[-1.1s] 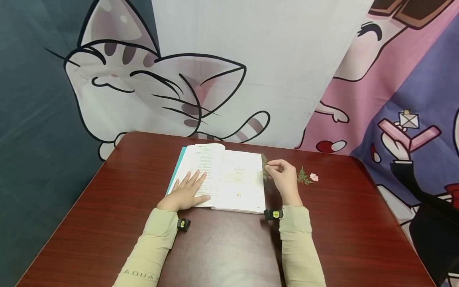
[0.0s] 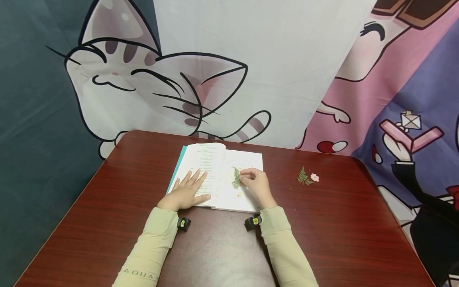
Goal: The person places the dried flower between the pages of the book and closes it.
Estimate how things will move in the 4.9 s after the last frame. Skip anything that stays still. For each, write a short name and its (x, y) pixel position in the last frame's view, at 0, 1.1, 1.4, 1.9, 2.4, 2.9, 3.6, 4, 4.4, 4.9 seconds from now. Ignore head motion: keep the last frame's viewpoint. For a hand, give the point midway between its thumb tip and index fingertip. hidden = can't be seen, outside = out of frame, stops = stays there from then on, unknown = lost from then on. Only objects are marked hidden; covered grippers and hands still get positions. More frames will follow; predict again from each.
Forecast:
right hand: (239, 176) (258, 169) (261, 174) (261, 175) (261, 175) (260, 174) (261, 174) (262, 174) (261, 172) (262, 169)

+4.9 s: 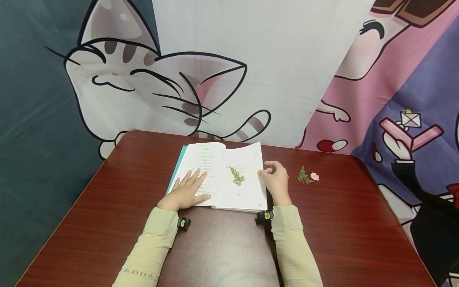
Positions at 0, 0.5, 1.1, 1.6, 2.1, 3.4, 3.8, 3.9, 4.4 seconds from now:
right hand: (262, 168) (261, 169) (262, 167) (250, 170) (229, 173) (215, 190) stops

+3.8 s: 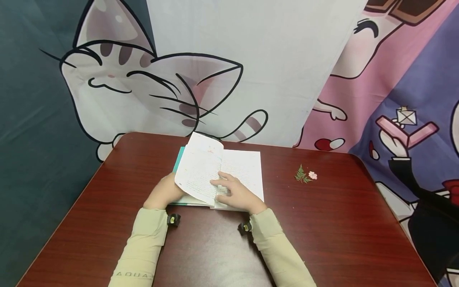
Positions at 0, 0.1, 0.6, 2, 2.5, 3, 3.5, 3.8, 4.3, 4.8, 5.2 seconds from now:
green dried fern sprig: (302, 175) (302, 175) (302, 175) (302, 175) (302, 175) (302, 175) (302, 175) (299, 173) (295, 178) stops
left hand: (191, 175) (186, 169) (190, 163) (204, 184) unknown
right hand: (213, 191) (212, 191) (213, 191) (229, 180) (257, 167) (290, 165) (301, 174) (299, 178) (299, 180) (301, 183) (300, 186)

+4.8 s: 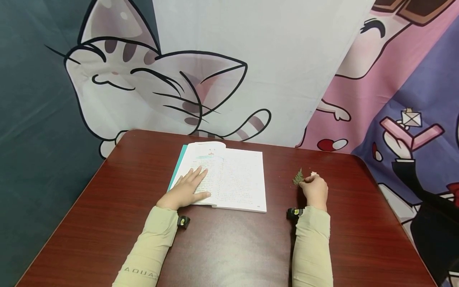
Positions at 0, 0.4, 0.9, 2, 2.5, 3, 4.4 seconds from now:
green dried fern sprig: (298, 178) (296, 179) (296, 174) (285, 160) (272, 157) (260, 159) (234, 173)
right hand: (304, 183) (302, 187) (302, 182) (288, 165) (276, 163) (263, 165) (238, 178)

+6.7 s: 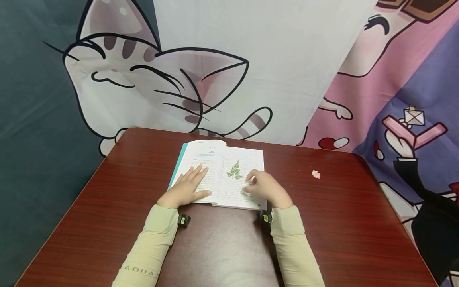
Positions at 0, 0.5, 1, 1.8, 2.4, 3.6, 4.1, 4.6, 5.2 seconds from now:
right hand: (246, 188) (261, 175) (261, 173) (263, 166) (252, 160) (219, 181) (218, 180) (219, 180) (229, 174)

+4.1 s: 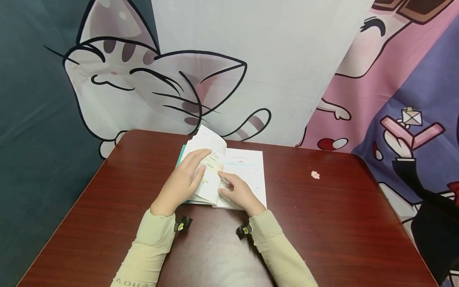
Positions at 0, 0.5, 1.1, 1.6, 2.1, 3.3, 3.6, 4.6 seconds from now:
left hand: (205, 159) (210, 173) (210, 180) unknown
right hand: (218, 181) (219, 182) (229, 176) (264, 161) (303, 161) (320, 179) stops

